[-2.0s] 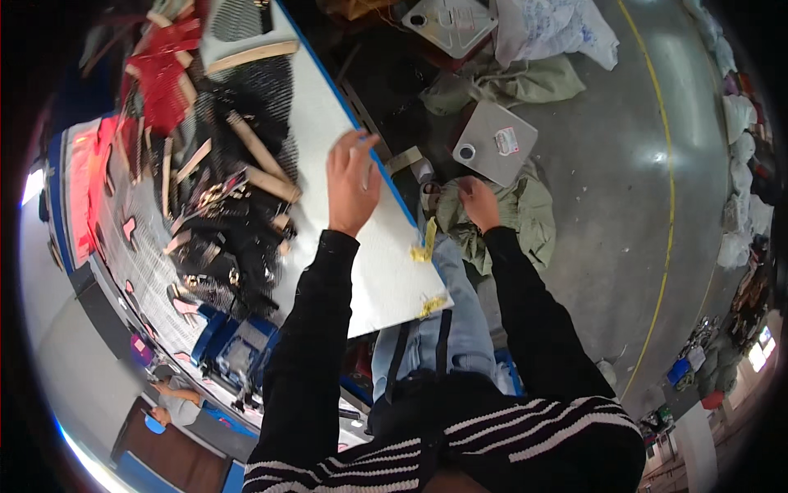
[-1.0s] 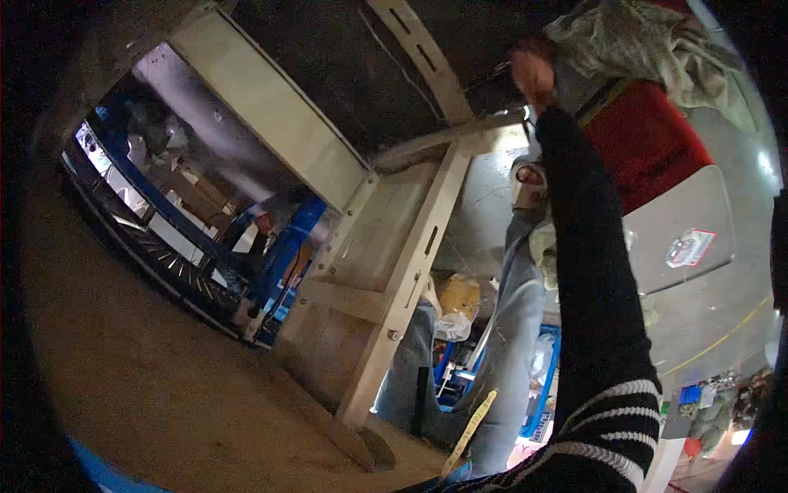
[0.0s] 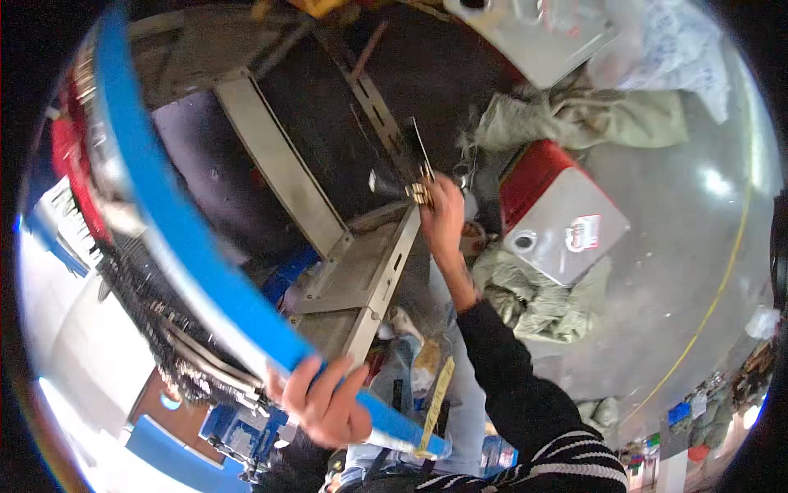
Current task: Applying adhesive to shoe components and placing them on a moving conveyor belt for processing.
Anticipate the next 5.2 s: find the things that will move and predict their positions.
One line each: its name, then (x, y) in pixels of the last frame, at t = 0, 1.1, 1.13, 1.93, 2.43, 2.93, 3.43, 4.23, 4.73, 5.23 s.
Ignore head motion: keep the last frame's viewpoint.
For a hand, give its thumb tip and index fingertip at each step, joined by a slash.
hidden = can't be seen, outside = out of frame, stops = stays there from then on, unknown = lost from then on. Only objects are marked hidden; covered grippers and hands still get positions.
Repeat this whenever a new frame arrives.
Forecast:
black mesh shoe upper with gold chain: (412, 179) (317, 465) (326, 481) (321, 469) (308, 450) (298, 447) (306, 444) (306, 453) (310, 483) (301, 418)
left hand: (352, 399)/(359, 374) (329, 489)/(321, 490) outside (337, 470)/(329, 465) (301, 449)/(311, 447) (293, 444)/(299, 442) (312, 447)/(316, 443) (324, 457)/(319, 455) (315, 482)/(312, 478) (304, 414)/(297, 413)
right hand: (429, 203)/(428, 180) (332, 475)/(322, 476) (340, 473)/(330, 473) (320, 482)/(310, 470) (315, 459)/(318, 454) (297, 457)/(303, 453) (299, 450)/(306, 447) (292, 454)/(304, 453) (327, 465)/(330, 460) (322, 435)/(326, 429)

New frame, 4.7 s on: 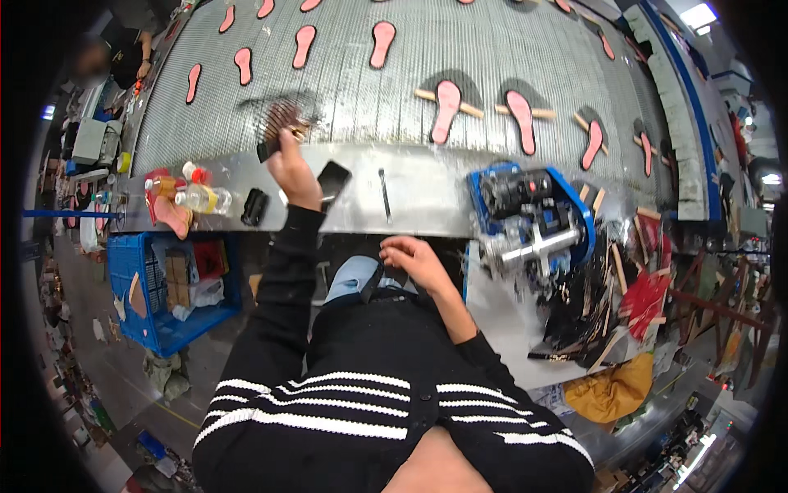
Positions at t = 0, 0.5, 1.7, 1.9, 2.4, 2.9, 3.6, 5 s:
black mesh shoe upper with gold chain: (283, 121) (342, 85) (376, 91) stops
black mesh shoe upper with gold chain: (560, 297) (560, 297) (560, 297) (560, 297) (560, 297) (553, 297) (515, 321) (476, 264)
pink insole with black edge: (382, 44) (382, 44) (345, 78) (377, 118) stops
left hand: (281, 136)/(299, 137) (366, 124)/(371, 109) (359, 125)/(346, 95) (382, 160)/(386, 162) (381, 240)/(376, 243) (375, 233)/(379, 229) (428, 286)/(440, 276) (466, 244)/(465, 251)
right hand: (389, 252)/(384, 246) (425, 251)/(422, 250) (447, 309)/(445, 306) (489, 327)/(489, 323) (563, 311)/(584, 319) (539, 306)/(549, 304) (480, 324)/(487, 320) (486, 280)/(483, 282)

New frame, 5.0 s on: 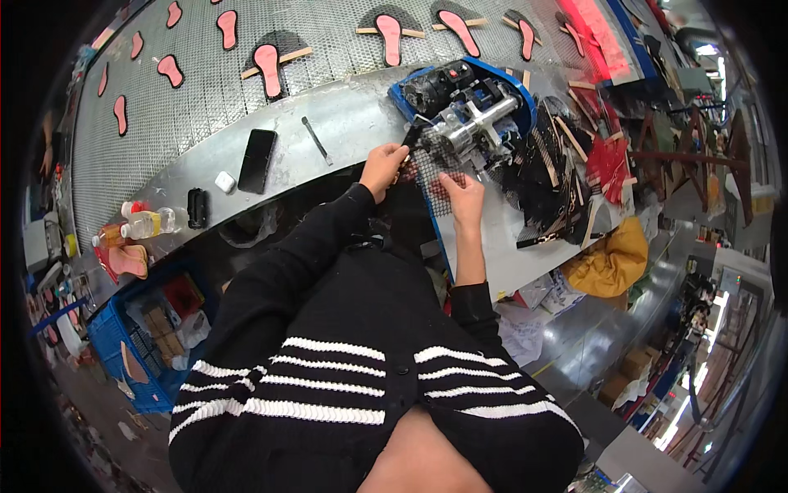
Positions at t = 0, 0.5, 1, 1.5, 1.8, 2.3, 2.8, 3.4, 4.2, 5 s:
black mesh shoe upper with gold chain: (425, 160) (405, 180) (402, 175) (422, 188) (425, 193) (404, 173) (338, 137) (203, 40) (291, 49) (291, 49)
pink insole with black edge: (228, 28) (228, 28) (228, 28) (228, 28) (228, 28) (228, 28) (228, 28) (228, 28) (255, 12) (250, 56)
left hand: (408, 147)/(409, 155) (390, 186)/(397, 191) (387, 191)/(408, 194) (402, 198)/(423, 199) (404, 201)/(421, 205) (387, 185)/(415, 183) (321, 146)/(332, 136) (218, 59)/(217, 38) (269, 30)/(248, 18) (270, 106)/(252, 81)
right hand: (442, 175)/(440, 179) (454, 194)/(450, 202) (445, 175)/(440, 184) (448, 194)/(429, 184) (451, 200)/(431, 192) (428, 160)/(409, 162) (358, 134)/(344, 137) (331, 158)/(331, 160) (341, 203)/(347, 202) (398, 228)/(400, 219)

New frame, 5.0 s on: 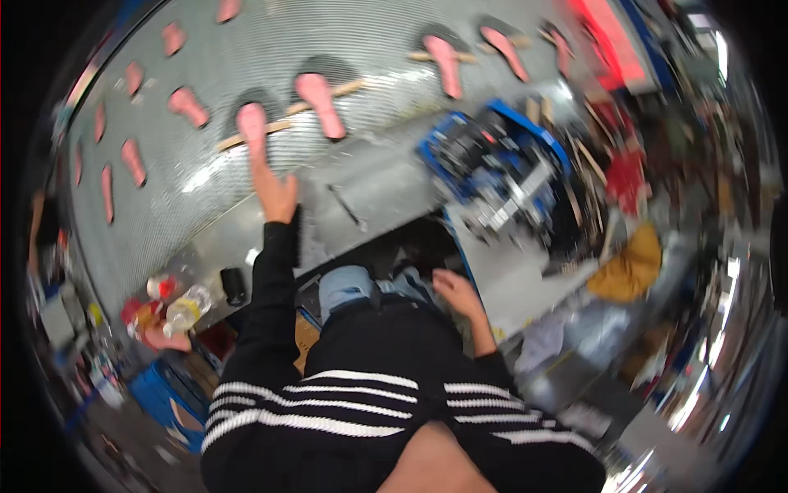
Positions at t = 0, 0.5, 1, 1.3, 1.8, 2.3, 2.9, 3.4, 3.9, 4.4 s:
black mesh shoe upper with gold chain: hidden (570, 213) (581, 197) (605, 212) (611, 258) (546, 310) (493, 264) (475, 243) (459, 227) (442, 243)
black mesh shoe upper with gold chain: hidden hidden hidden hidden hidden (546, 311) (530, 272) (516, 240) stops
pink insole with black edge: (254, 133) (323, 166) stops
left hand: (287, 175)/(260, 151) (392, 279)/(381, 245) (398, 280)/(393, 246) (404, 278)/(405, 244) (460, 292)/(473, 274) (537, 313)/(539, 298) (483, 277)/(482, 263) (460, 246)/(451, 252) (444, 227)/(445, 234) (427, 252)/(431, 256)
right hand: (436, 284)/(436, 272) (559, 233)/(579, 233) (592, 211)/(591, 209) (626, 222)/(627, 218) (648, 262)/(649, 258) (579, 291)/(580, 292) (591, 250)/(587, 237) (490, 259)/(482, 256) (483, 246)/(477, 246) (489, 251)/(480, 256)

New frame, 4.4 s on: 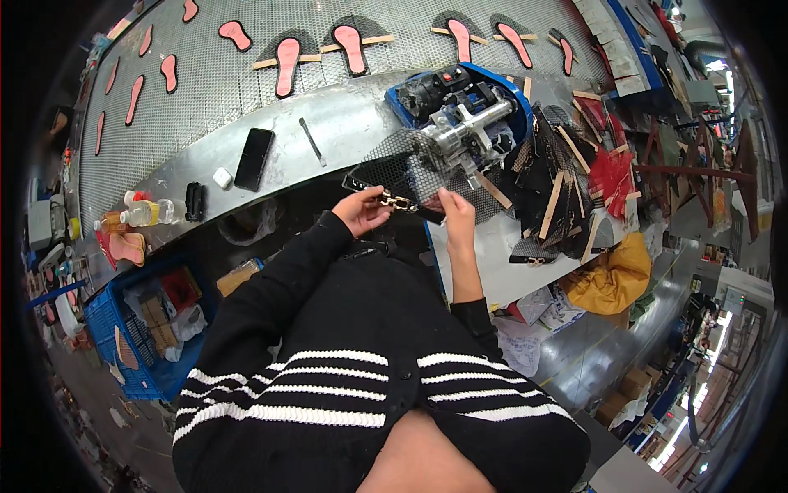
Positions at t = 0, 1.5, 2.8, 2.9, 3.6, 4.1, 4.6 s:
black mesh shoe upper with gold chain: (396, 185) (428, 183) (129, 45) (168, 43) (247, 62) stops
pink insole with black edge: (235, 36) (235, 36) (235, 36) (235, 36) (259, 24) (235, 60) (264, 63)
left hand: (378, 189)/(383, 196) (415, 185)/(407, 175) (140, 35)/(133, 23) (180, 34)/(177, 24) (283, 40)/(261, 27) (250, 96)/(223, 83) (295, 129)/(298, 129)
right hand: (442, 191)/(433, 197) (429, 203)/(428, 205) (378, 205)/(381, 196) (365, 198)/(368, 186) (356, 234)/(366, 228) (354, 218)/(360, 211) (456, 252)/(463, 247)

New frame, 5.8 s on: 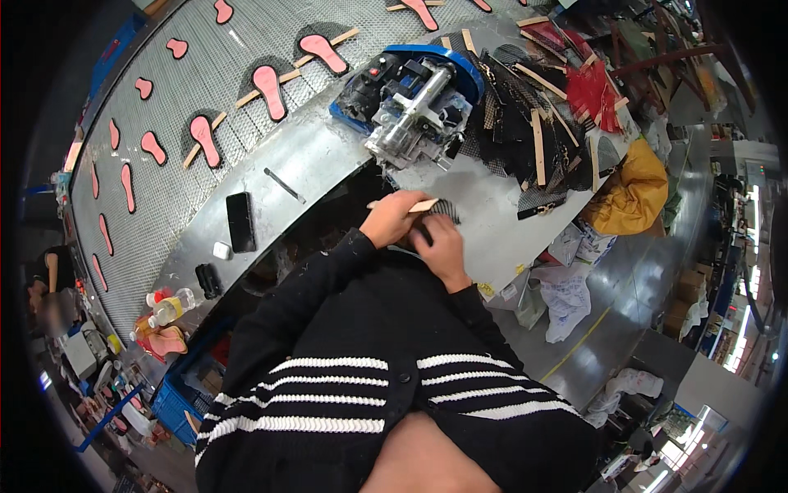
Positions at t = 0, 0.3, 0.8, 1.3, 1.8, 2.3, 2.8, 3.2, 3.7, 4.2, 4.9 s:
black mesh shoe upper with gold chain: (431, 212) (413, 210) (399, 189) (363, 175) (368, 198) (340, 190) (256, 221) (80, 247) (165, 171) stops
pink insole with black edge: (154, 148) (154, 148) (154, 148) (154, 148) (154, 148) (154, 148) (154, 148) (154, 148) (154, 148) (168, 127) (179, 176)
left hand: (422, 210)/(428, 201) (413, 213)/(411, 208) (401, 180)/(396, 195) (357, 158)/(361, 167) (367, 200)/(387, 206) (330, 198)/(349, 190) (254, 231)/(264, 211) (87, 227)/(68, 241) (209, 177)/(182, 176) (193, 129)/(167, 132) (194, 194)/(169, 196)
right hand: (415, 235)/(427, 216) (423, 217)/(424, 216) (422, 192)/(420, 198) (408, 176)/(407, 182) (435, 178)/(435, 176) (401, 177)/(402, 176) (415, 216)/(412, 217) (401, 217)/(399, 216) (380, 224)/(381, 221) (409, 261)/(410, 261) (388, 237)/(387, 235)

